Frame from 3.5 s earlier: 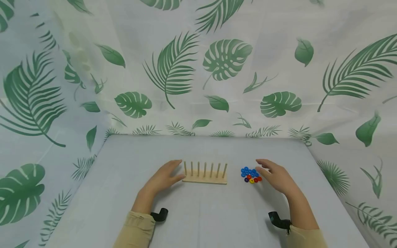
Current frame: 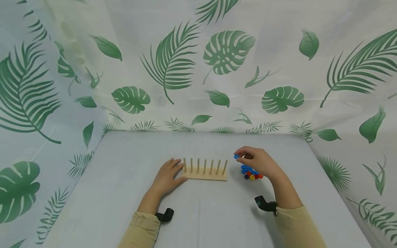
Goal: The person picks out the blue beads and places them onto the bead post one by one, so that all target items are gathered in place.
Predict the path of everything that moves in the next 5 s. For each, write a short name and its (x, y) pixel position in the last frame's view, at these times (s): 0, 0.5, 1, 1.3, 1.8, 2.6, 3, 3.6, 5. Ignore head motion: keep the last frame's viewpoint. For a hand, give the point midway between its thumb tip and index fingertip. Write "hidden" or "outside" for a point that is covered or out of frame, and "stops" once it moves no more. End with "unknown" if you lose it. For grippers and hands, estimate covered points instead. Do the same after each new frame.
blue bead: (236, 156) (230, 158) (227, 159) (226, 162) (225, 167) (223, 171) stops
right hand: (242, 158) (235, 158) (232, 161) (231, 163) (231, 167) (229, 173) (229, 173) (229, 173) (266, 162)

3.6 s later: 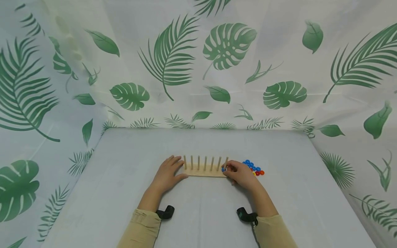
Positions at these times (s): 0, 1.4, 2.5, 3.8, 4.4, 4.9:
blue bead: (258, 169) (258, 169) (259, 168) (260, 164) (260, 159) (254, 155)
right hand: (230, 170) (267, 159) (265, 166) (265, 164) (265, 160) (259, 156)

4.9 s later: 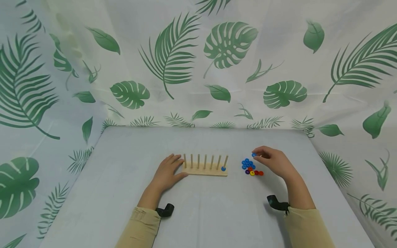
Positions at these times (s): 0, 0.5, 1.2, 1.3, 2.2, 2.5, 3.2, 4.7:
blue bead: (254, 154) (245, 152) (232, 153) (231, 153) (226, 159) (225, 162) (224, 167) (223, 167)
right hand: (259, 155) (250, 153) (237, 153) (236, 154) (232, 159) (231, 162) (230, 166) (229, 167)

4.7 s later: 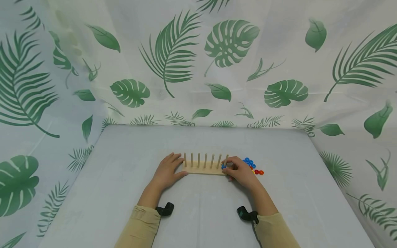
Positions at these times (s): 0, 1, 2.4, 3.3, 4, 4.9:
blue bead: hidden hidden (254, 165) (254, 164) (256, 162) (252, 155)
right hand: (229, 167) (246, 153) (261, 164) (260, 163) (261, 162) (258, 157)

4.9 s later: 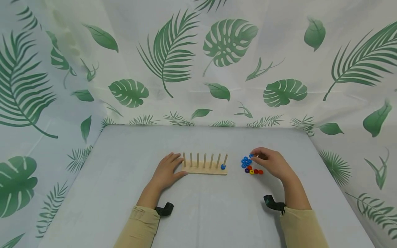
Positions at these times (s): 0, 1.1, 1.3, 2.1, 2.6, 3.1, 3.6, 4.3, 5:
blue bead: (251, 155) (232, 152) (230, 152) (226, 156) (224, 162) (223, 165) stops
right hand: (257, 156) (238, 153) (236, 153) (232, 157) (230, 162) (230, 164) stops

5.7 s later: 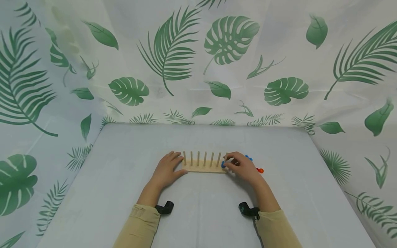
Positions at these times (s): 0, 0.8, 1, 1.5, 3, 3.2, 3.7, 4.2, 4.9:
blue bead: (250, 160) (250, 160) (250, 160) (250, 160) (251, 159) (252, 159) (252, 158) (254, 155) (246, 149)
right hand: (230, 161) (250, 148) (255, 149) (258, 155) (258, 159) (257, 159) (258, 159) (260, 156) (251, 150)

